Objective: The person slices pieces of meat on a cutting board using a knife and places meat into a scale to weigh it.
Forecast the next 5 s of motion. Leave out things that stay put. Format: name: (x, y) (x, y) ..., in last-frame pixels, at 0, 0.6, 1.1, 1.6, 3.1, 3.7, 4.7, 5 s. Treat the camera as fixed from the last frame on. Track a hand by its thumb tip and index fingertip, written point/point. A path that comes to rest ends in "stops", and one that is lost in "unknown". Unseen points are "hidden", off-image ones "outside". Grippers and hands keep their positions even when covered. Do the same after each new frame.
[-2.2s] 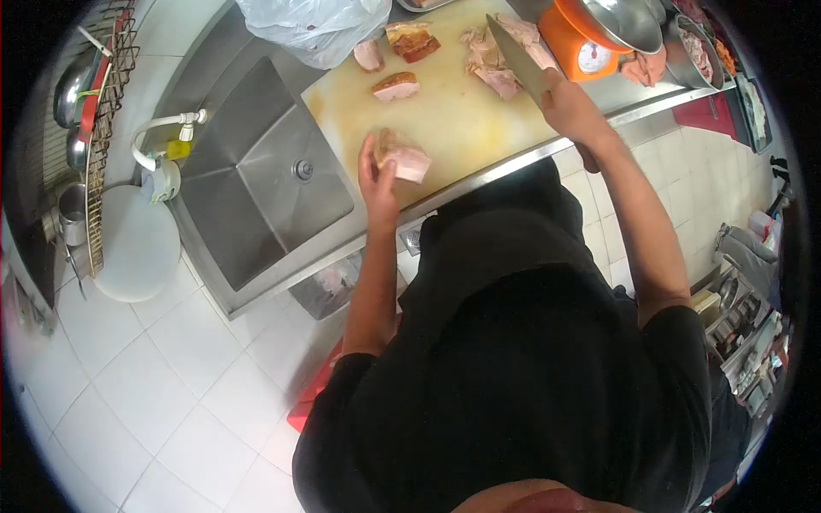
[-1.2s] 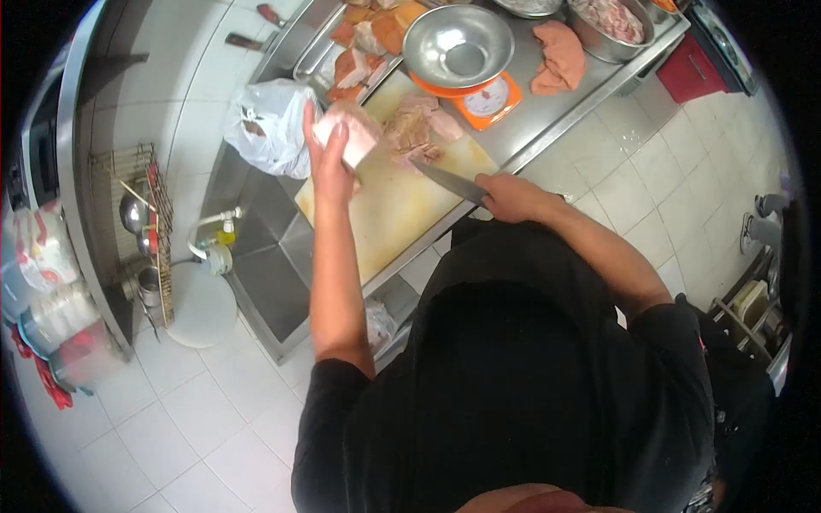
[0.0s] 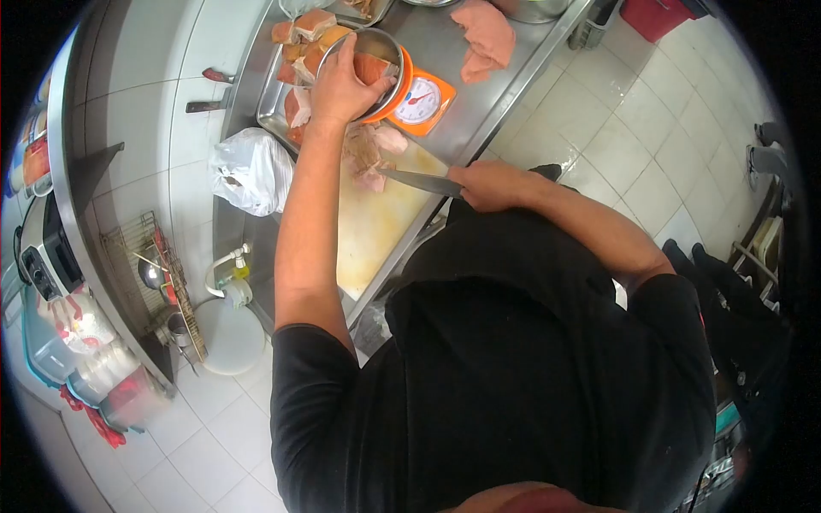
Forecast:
large kitchen knife: (439, 186) (440, 192) (422, 195) (377, 215) (343, 229) (347, 226) (349, 225) (354, 225)
large block of pork with skin: (372, 71) (369, 72) (314, 167) (367, 230) (352, 232) stops
left hand: (389, 77)/(349, 35) (383, 74)/(342, 39) (279, 172)/(293, 152) (342, 231)/(365, 222) (357, 234)/(337, 225) (354, 233)/(337, 224) stops
right hand: (471, 191)/(462, 184) (472, 198)/(462, 191) (447, 198)/(445, 190) (400, 212)/(397, 206) (370, 239)/(365, 231) (374, 240)/(369, 231) (374, 237)/(369, 227) (379, 236)/(374, 227)

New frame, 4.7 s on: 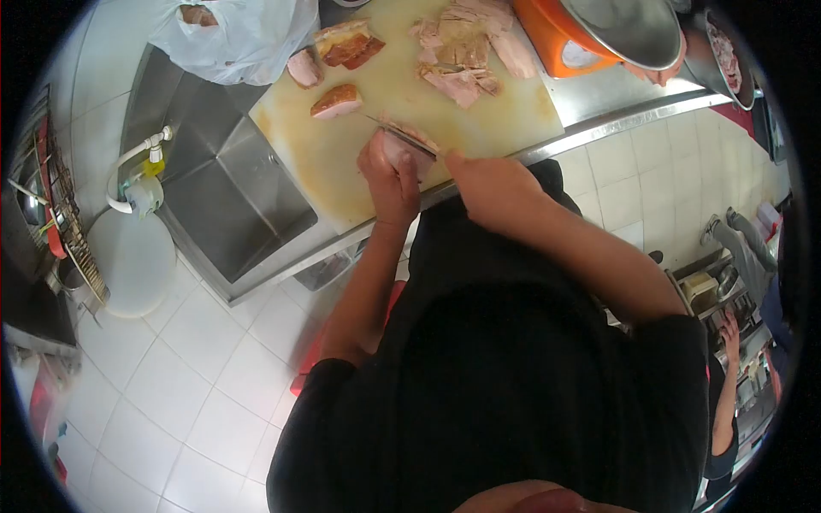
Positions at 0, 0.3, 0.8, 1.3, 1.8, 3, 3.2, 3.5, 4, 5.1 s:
large kitchen knife: (423, 146) (425, 147) (441, 141) (469, 134) (552, 154) (633, 180) (633, 179) (632, 177) (624, 172) (581, 183)
large block of pork with skin: (403, 151) (407, 150) (403, 147) (396, 162) (380, 137) (619, 3) (623, 4) (632, 10) (647, 11) outside
thin pork trimming: (414, 133) (414, 133) (428, 122) (440, 104) (451, 88) stops
left hand: (409, 155)/(379, 129) (408, 153)/(380, 128) (415, 160)/(375, 134) (414, 182)/(359, 146) (344, 147)/(356, 113) (645, 33)/outside unknown
right hand: (468, 183)/(461, 164) (469, 181)/(462, 165) (467, 156)/(455, 134) (500, 159)/(494, 136) (572, 184)/(571, 168) (638, 208)/(639, 196) (639, 208)/(640, 195) (637, 209)/(639, 195) (633, 206)/(637, 194) (591, 214)/(592, 206)

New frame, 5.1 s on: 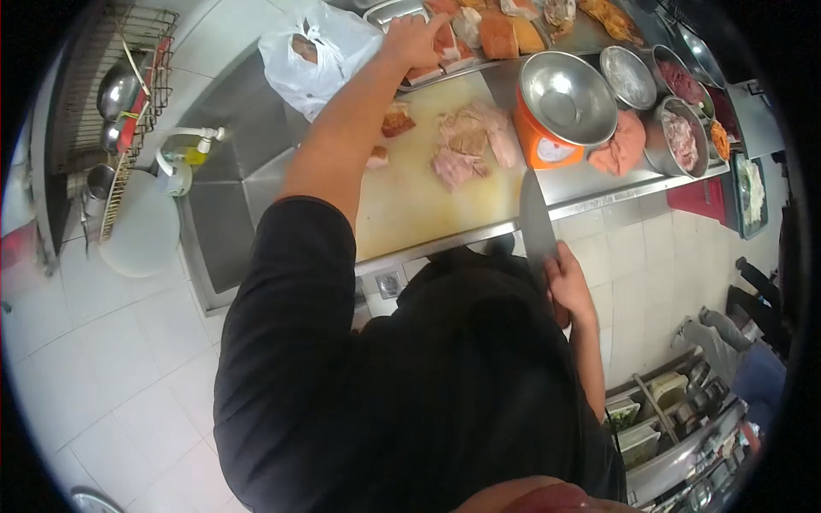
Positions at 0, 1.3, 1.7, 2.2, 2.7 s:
large kitchen knife: (539, 240) (500, 208) (454, 200) (435, 198) (378, 204)
large block of pork with skin: (443, 42) (411, 67) stops
small pork piece with brown rind: (376, 156) (376, 156) (367, 157) (358, 164) (339, 156)
left hand: (443, 53)/(445, 19) (434, 75)/(438, 46) (369, 163)/(364, 144) (356, 173)/(349, 165) (339, 167)/(335, 163)
right hand: (545, 263)/(546, 259) (512, 232)/(513, 219) (470, 212)/(474, 204) (449, 205)/(449, 202) (385, 205)/(389, 204)

